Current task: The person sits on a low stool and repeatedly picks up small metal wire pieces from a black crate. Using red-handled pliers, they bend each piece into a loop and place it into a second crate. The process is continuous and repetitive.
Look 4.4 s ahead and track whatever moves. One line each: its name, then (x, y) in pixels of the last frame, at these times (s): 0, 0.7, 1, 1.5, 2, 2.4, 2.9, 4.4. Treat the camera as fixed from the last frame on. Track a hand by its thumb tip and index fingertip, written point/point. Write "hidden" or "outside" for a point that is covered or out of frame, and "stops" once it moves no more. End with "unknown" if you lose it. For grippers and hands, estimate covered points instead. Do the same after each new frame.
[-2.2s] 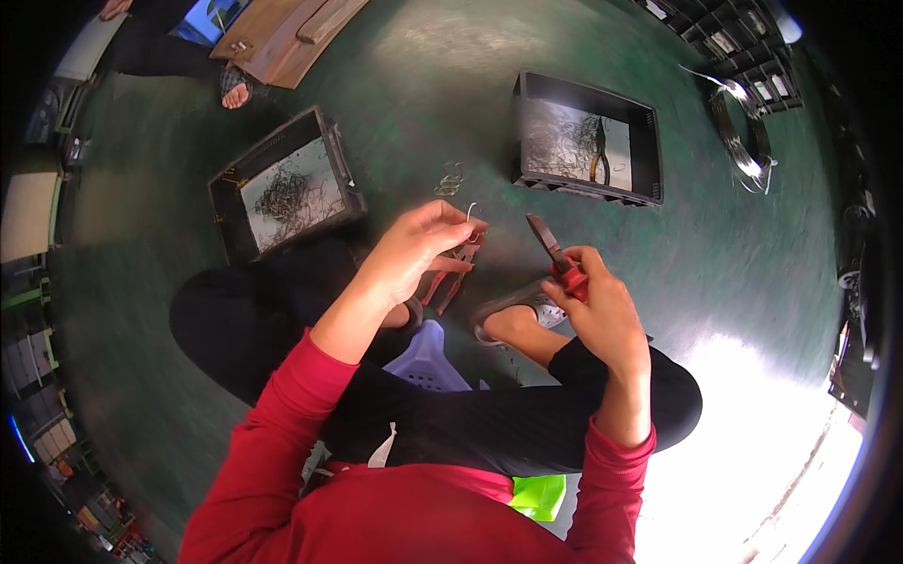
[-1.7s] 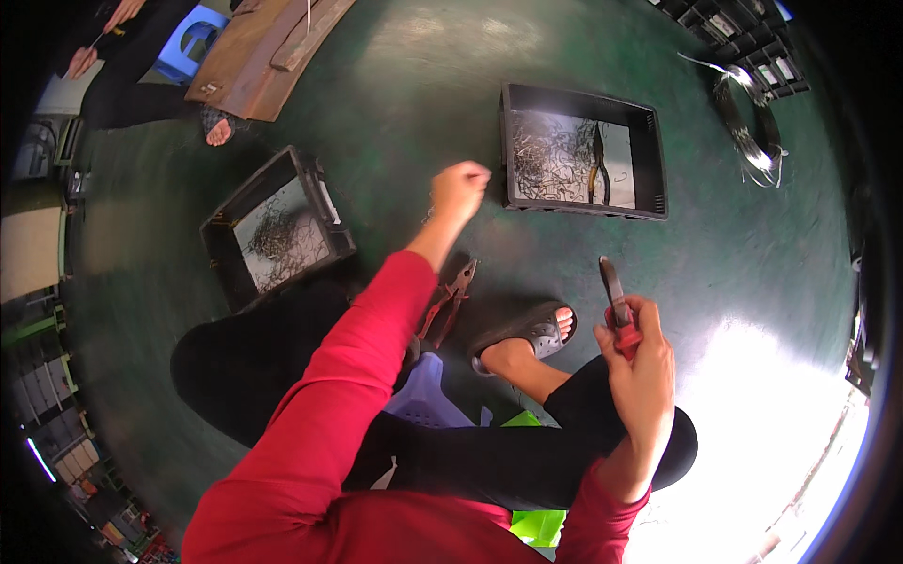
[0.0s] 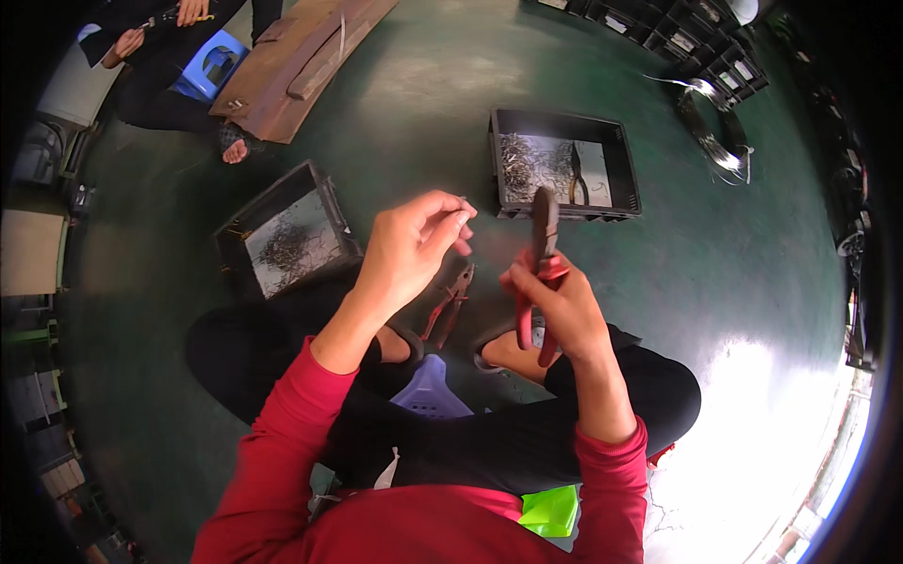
red-handled cutting pliers: (543, 264) (502, 283) (507, 287) (517, 287) (520, 285) (521, 282) (492, 292) (509, 277)
small bent wire hook: (464, 211) (458, 220) (461, 236) (466, 243) (468, 242) (473, 240) (423, 195) (454, 213)
left hand: (465, 218)/(471, 215) (444, 226)/(454, 213) (446, 242)/(469, 235) (445, 259)/(470, 243) (453, 260)/(467, 238) (454, 258)/(469, 241) (421, 203)/(445, 198) (435, 221)/(449, 219)
right hand: (513, 266)/(519, 267) (480, 299)/(491, 295) (484, 305)/(496, 299) (485, 300)/(501, 290) (489, 291)/(508, 277) (492, 285)/(512, 272) (469, 312)/(469, 297) (484, 289)/(495, 277)

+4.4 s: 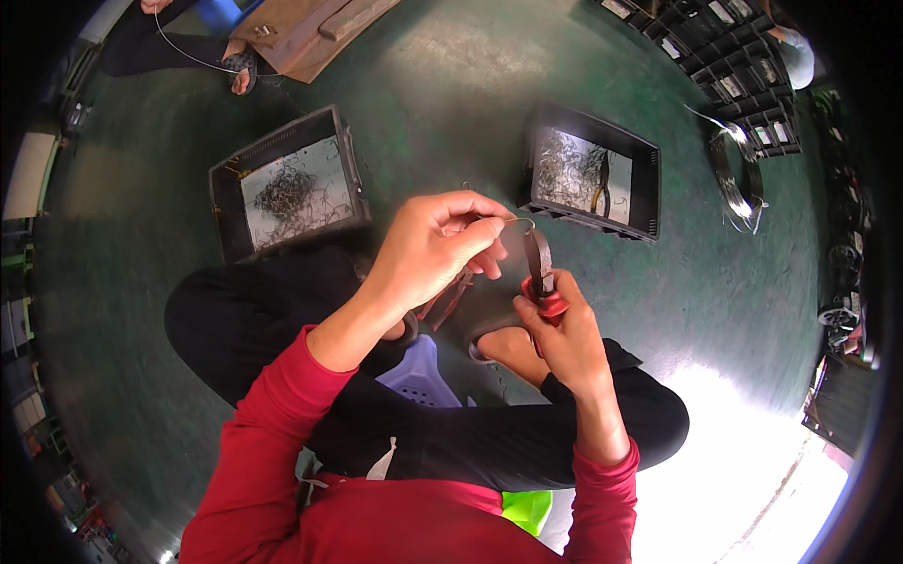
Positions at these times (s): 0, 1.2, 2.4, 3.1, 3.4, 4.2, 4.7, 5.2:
red-handled cutting pliers: (546, 293) (557, 296) (582, 290) (592, 298) (580, 293) (575, 290) (539, 303) (535, 305)
small bent wire hook: (518, 220) (532, 246) (499, 201) hidden hidden hidden hidden hidden
small bent wire hook: hidden hidden hidden hidden hidden (536, 214) (496, 241) (496, 248)
left hand: (497, 224)/(508, 223) (511, 267)/(537, 249) (493, 209)/(488, 205) (463, 195)/(469, 190) (455, 202)/(458, 198) (525, 210)/(531, 208) (489, 248)/(505, 239) (486, 253)/(507, 243)
right hand: (520, 300)/(531, 289) (522, 288)/(540, 287) (557, 297)/(568, 285) (580, 302)/(596, 284) (569, 295)/(585, 280) (549, 300)/(559, 288) (518, 324)/(527, 306) (513, 328)/(523, 302)

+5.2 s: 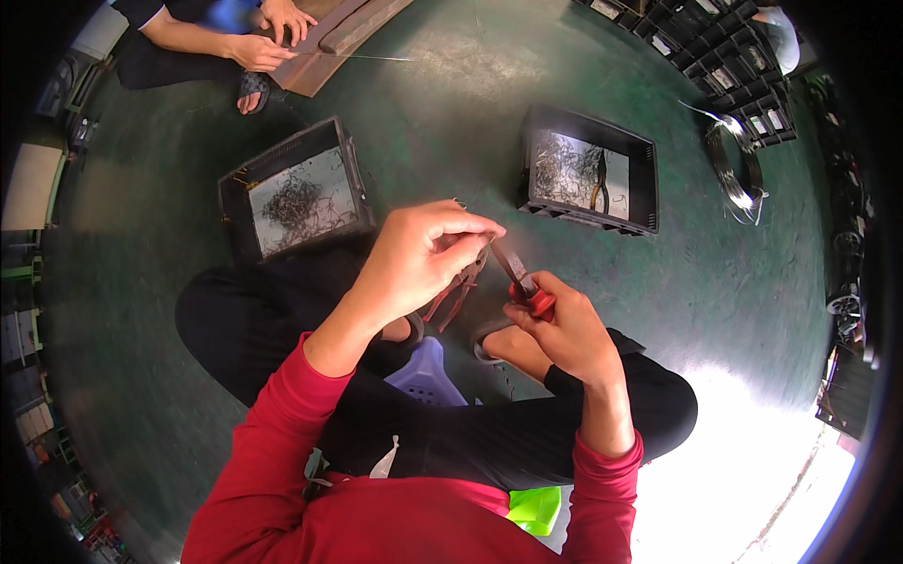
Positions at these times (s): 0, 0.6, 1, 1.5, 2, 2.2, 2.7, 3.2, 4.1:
red-handled cutting pliers: (532, 293) (543, 293) (541, 290) (543, 287) (551, 286) (549, 286) (513, 304) (532, 294) (546, 289)
small bent wire hook: (490, 237) (509, 238) (503, 236) (504, 237) (508, 242) (499, 232) (485, 213) (498, 218) (507, 235)
left hand: (480, 242)/(500, 232) (514, 270)/(511, 243) (513, 266)/(501, 240) (513, 261)/(500, 240) (494, 246)/(502, 248) (489, 239)/(497, 233) (479, 217)/(482, 211) (474, 208)/(489, 195) (494, 248)/(510, 238)
right hand: (512, 317)/(521, 292) (515, 304)/(534, 294) (512, 291)/(532, 282) (518, 285)/(535, 276) (524, 297)/(535, 287) (527, 305)/(533, 295) (491, 316)/(478, 319) (501, 302)/(504, 306) (520, 282)/(539, 279)

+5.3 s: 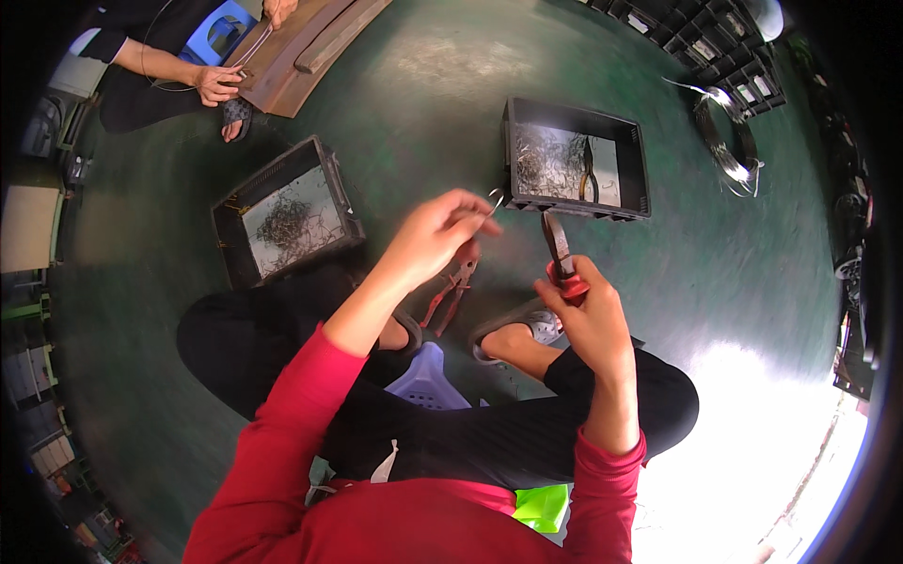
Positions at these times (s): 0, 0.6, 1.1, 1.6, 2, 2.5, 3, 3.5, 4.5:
red-handled cutting pliers: (567, 278) (614, 281) (599, 277) (554, 279) (508, 299) (495, 297) (525, 282) (531, 290) (546, 281)
small bent wire hook: hidden hidden hidden (471, 174) (461, 202) (450, 212) (471, 214) (475, 241) (482, 234)
left hand: (480, 217)/(490, 214) (440, 188)/(441, 187) (436, 209)/(431, 204) (463, 168)/(463, 167) (457, 202)/(460, 197) (449, 213)/(447, 205) (438, 209)/(455, 198) (461, 244)/(469, 240) (468, 237)/(482, 237)
right hand: (541, 283)/(554, 277) (587, 277)/(603, 267) (573, 275)/(590, 262) (529, 293)/(537, 288) (478, 317)/(479, 312) (467, 316)/(465, 308) (498, 292)/(518, 287) (526, 292)/(544, 281) (545, 286)/(553, 266)

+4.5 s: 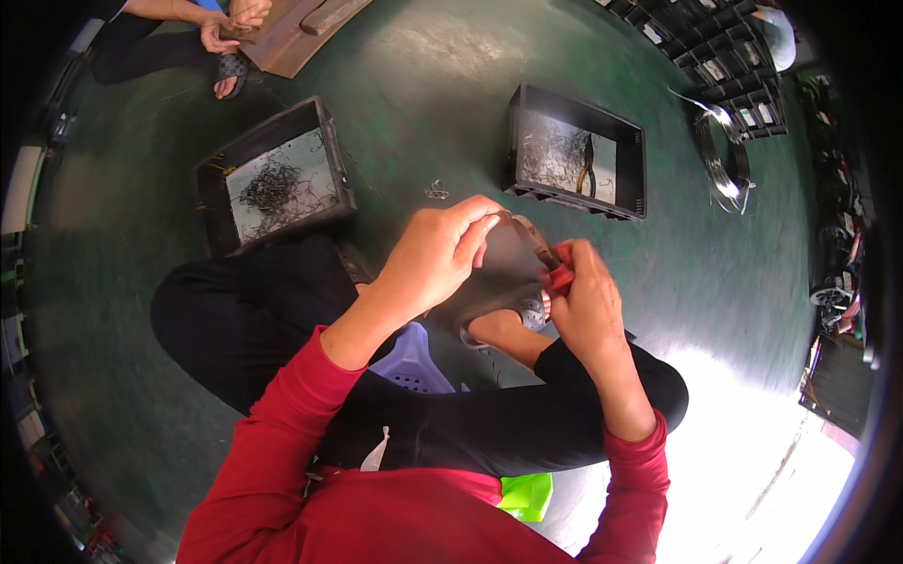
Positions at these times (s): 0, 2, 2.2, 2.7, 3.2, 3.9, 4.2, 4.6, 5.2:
red-handled cutting pliers: (555, 269) (547, 291) (547, 285) (549, 278) (547, 279) (521, 289) (524, 286) (539, 272) (535, 275)
small bent wire hook: (504, 214) (510, 242) (510, 236) (511, 232) (487, 205) (502, 207) (501, 214) (508, 204) (501, 205)
left hand: (491, 216)/(502, 218) (492, 246)/(513, 242) (495, 246)/(513, 240) (500, 244)/(514, 234) (481, 206)/(490, 197) (484, 209)/(487, 201) (489, 220)/(495, 209) stops
right hand: (553, 275)/(562, 256) (519, 291)/(539, 286) (520, 285)/(541, 280) (529, 271)/(548, 267) (524, 296)/(525, 289) (499, 304)/(485, 304) (502, 302)/(492, 307) (515, 282)/(533, 274) (513, 283)/(525, 278)

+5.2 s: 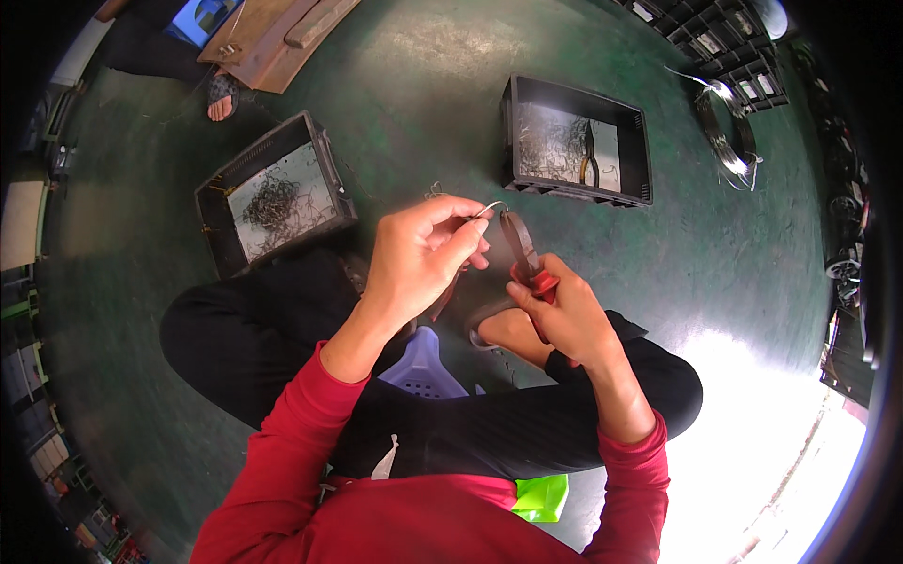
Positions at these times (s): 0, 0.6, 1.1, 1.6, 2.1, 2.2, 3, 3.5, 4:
red-handled cutting pliers: (535, 275) (535, 280) (542, 277) (545, 269) (529, 285) (536, 283) (645, 274) (623, 271) (602, 266)
left hand: (481, 225)/(486, 215) (477, 223)/(484, 207) (479, 230)/(494, 219) (478, 230)/(493, 221) (478, 223)/(505, 221) (475, 222)/(509, 221) (499, 122)/(495, 120) (428, 204)/(430, 198) (456, 154)/(457, 154)
right hand: (512, 285)/(526, 279) (509, 290)/(526, 288) (532, 302)/(549, 275) (554, 284)/(558, 258) (511, 304)/(517, 290) (516, 303)/(521, 290) (630, 275)/(643, 266) (614, 274)/(624, 259) (587, 277)/(598, 265)

